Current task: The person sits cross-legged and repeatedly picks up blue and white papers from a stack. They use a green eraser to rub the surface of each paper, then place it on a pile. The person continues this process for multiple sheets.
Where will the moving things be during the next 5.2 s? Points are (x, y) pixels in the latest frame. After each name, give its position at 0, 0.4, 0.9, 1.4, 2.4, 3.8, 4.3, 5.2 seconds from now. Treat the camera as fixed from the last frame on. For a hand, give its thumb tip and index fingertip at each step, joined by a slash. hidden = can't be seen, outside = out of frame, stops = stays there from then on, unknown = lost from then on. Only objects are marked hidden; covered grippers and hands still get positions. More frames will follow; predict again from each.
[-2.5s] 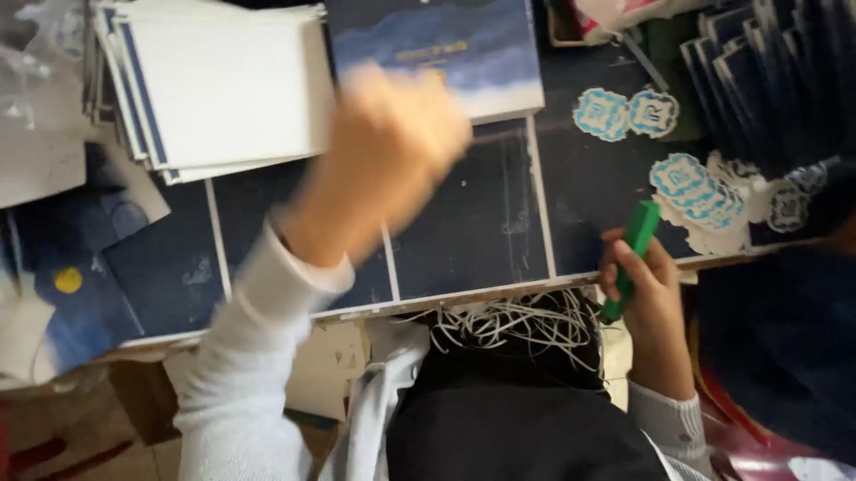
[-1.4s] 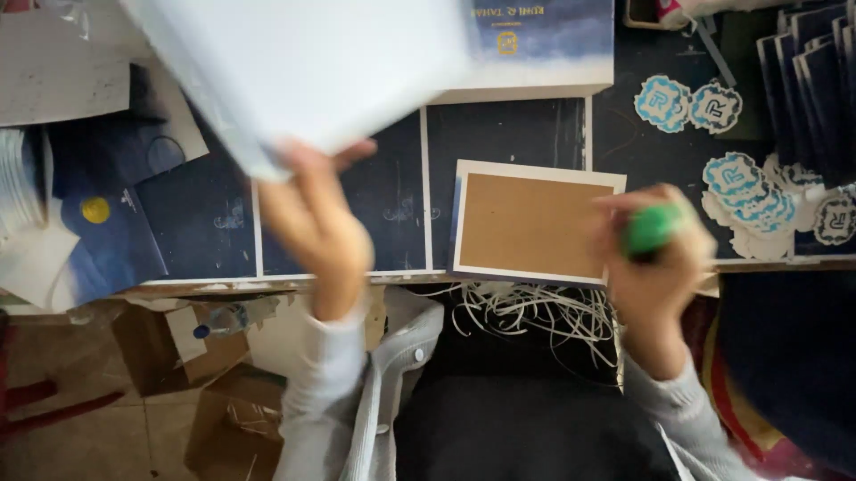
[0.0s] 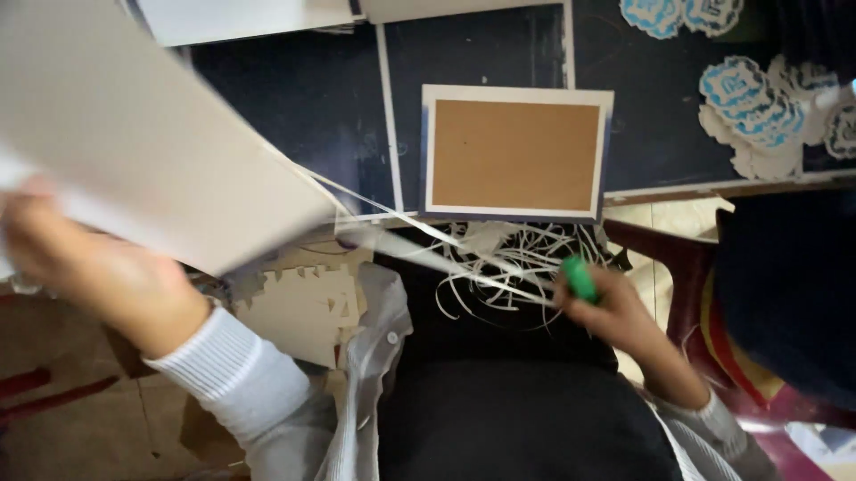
green plastic rubbing tool: (579, 279) (625, 317) (696, 261) (701, 210) (609, 171) (607, 156) (603, 161) (639, 145)
blue and white gatefold invitation card: (140, 147) (210, 231) (518, 234) (537, 180) (512, 146) (510, 147) (510, 149) (507, 154)
left hand: (42, 194)/(52, 179) (187, 291)/(174, 205) (496, 152)/(501, 89) (387, 181)/(432, 185) (432, 157)/(421, 170) (428, 149)/(422, 163) stops
right hand: (566, 302)/(561, 300) (601, 341)/(591, 321) (617, 254)/(631, 235) (635, 187)/(665, 155) (604, 170)/(606, 125) (588, 149)/(602, 118) (598, 159)/(603, 119) (596, 156)/(609, 125)

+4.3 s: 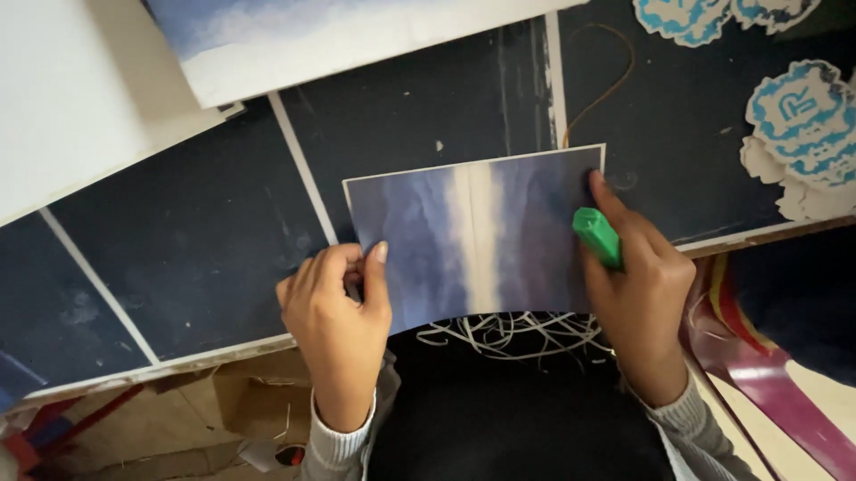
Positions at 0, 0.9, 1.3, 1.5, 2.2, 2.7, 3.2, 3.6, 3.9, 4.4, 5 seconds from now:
green plastic rubbing tool: (598, 237) (645, 216) (666, 236) (659, 235) (565, 135) (318, 170) (507, 301) (507, 282) outside (542, 120) outside
blue and white gatefold invitation card: (476, 238) (473, 237) (468, 235) (467, 235) (469, 241) (473, 234) (475, 248) (479, 243) (459, 252) (466, 269) (477, 298)
left hand: (378, 248)/(366, 266) (380, 242)/(364, 259) (376, 240)/(361, 264) (376, 239)/(361, 266) (387, 249)/(354, 282) (290, 332)/(295, 327) (442, 325)/(390, 245) (386, 305)/(383, 297) (366, 322)/(350, 345) (391, 327)/(360, 314) (461, 313)/(427, 275)
right hand: (591, 226)/(597, 180) (588, 230)/(605, 180) (589, 264)/(601, 252) (586, 266)/(599, 267) (577, 153)/(575, 128) (356, 191)/(313, 165) (479, 344)/(513, 281) (524, 287)/(556, 246) outside (524, 193)/(533, 165) (824, 324)/outside

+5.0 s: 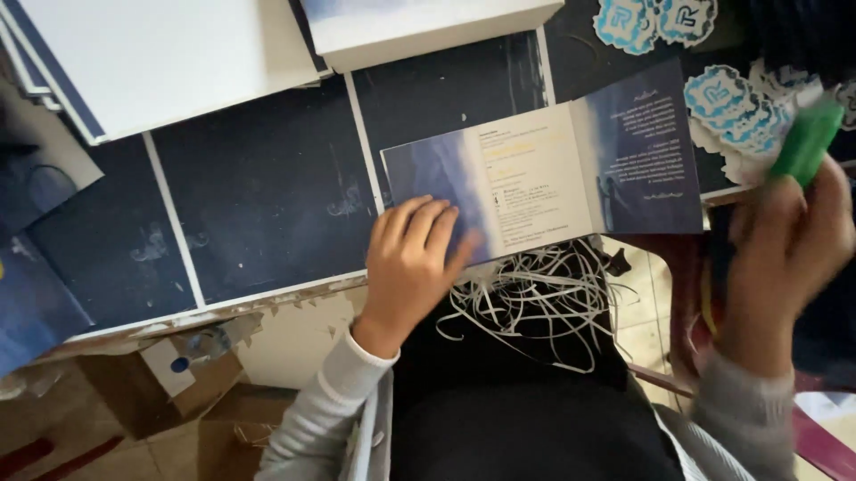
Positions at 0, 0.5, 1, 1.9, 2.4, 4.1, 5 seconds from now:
green plastic rubbing tool: (805, 144) (461, 178) (429, 174) (685, 161) (446, 248) (576, 332) (660, 178)
blue and white gatefold invitation card: (502, 187) (489, 189) (458, 185) (418, 126) stops
blue cover board with brown back: (421, 16) hidden hidden (484, 190) stops
blue and white gatefold invitation card: (174, 53) (174, 53) (174, 53) (174, 53) (126, 85) (27, 207) (489, 224)
right hand: (757, 195)/(770, 141) (433, 249)/(472, 163) (424, 220)/(446, 166) (657, 168)/(650, 171) (423, 204)/(408, 192) (569, 361)/(579, 353) (607, 207)/(627, 219)

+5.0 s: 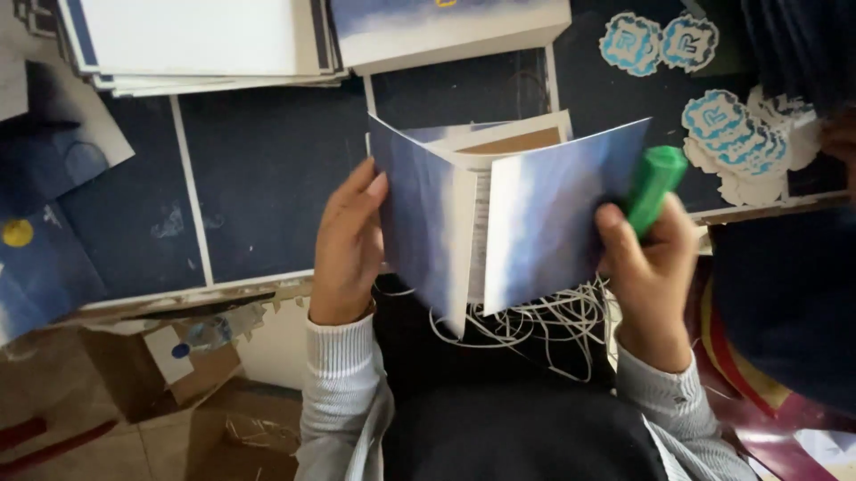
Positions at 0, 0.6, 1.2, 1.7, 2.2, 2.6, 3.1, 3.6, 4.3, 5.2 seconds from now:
green plastic rubbing tool: (653, 191) (627, 206) (605, 218) (559, 202) (559, 199) (558, 197) (562, 196) (571, 189) (549, 195) (544, 193)
blue cover board with brown back: (502, 140) (462, 186) (457, 154) hidden hidden hidden hidden hidden hidden hidden
blue and white gatefold invitation card: (488, 227) (480, 221) (471, 216) (459, 198) stops
left hand: (373, 179)/(387, 148) (495, 259)/(489, 188) (397, 226)/(378, 244) (376, 220)/(365, 234) (377, 219)/(368, 234) (376, 217)/(368, 230) (377, 202)/(371, 215) (379, 196)/(370, 217) (382, 197)/(373, 216) (384, 179)/(381, 201)

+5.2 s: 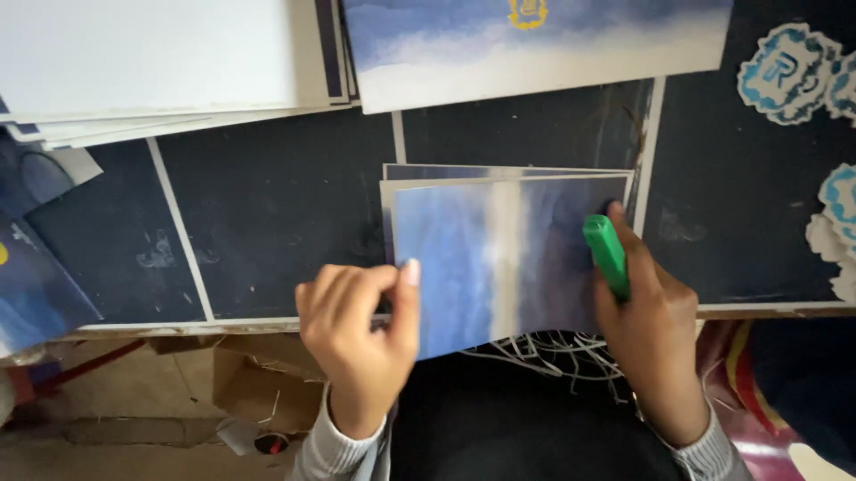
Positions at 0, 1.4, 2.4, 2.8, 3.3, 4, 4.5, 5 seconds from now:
green plastic rubbing tool: (607, 255) (607, 253) (614, 228) (673, 270) (648, 253) (575, 145) (391, 196) (387, 187)
blue and white gatefold invitation card: (506, 261) (499, 251) (491, 235) (491, 235) (491, 229) (496, 242) (512, 241) (512, 241)
left hand: (414, 265)/(409, 291) (404, 244)/(390, 271) (412, 241)/(384, 257) (405, 233)/(384, 259) (407, 233)/(382, 260) (389, 233)/(365, 267) (294, 293)/(299, 316) (353, 321)/(328, 290)
right hand: (608, 271)/(616, 214) (603, 265)/(616, 211) (591, 247)/(620, 222) (609, 295)/(620, 277) (600, 285)/(633, 283) (593, 172)/(599, 171) (428, 195)/(370, 191) (420, 204)/(380, 185)

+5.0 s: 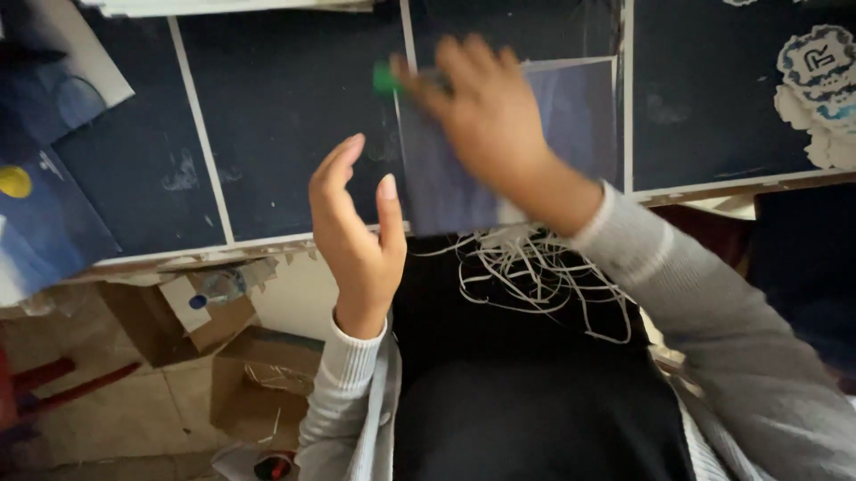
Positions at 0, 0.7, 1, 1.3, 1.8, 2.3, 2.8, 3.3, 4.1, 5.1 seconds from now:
green plastic rubbing tool: (399, 80) (568, 162) (593, 149) (585, 142) (537, 119) (524, 106) (584, 76) (440, 147) (558, 168) (482, 155)
blue and white gatefold invitation card: (515, 144) (514, 158) (510, 159) (516, 151) (488, 157) (478, 157) (495, 146) (501, 138) (502, 140) (506, 146)
left hand: (377, 179)/(354, 149) (474, 219)/(446, 161) (536, 252)/(540, 196) (483, 226)/(518, 208) (421, 210)/(403, 209) (410, 208)/(387, 192) (414, 208)/(397, 202) (413, 202)/(391, 205) (409, 213)/(390, 206) unknown
right hand: (428, 102)/(393, 73) (545, 203)/(586, 133) (564, 175)/(595, 132) (536, 185)/(595, 126) (554, 154)/(582, 91) (500, 175)/(547, 96) (626, 143)/(622, 72) (486, 182)/(446, 127) (570, 209)/(568, 192) (468, 194)/(493, 136)

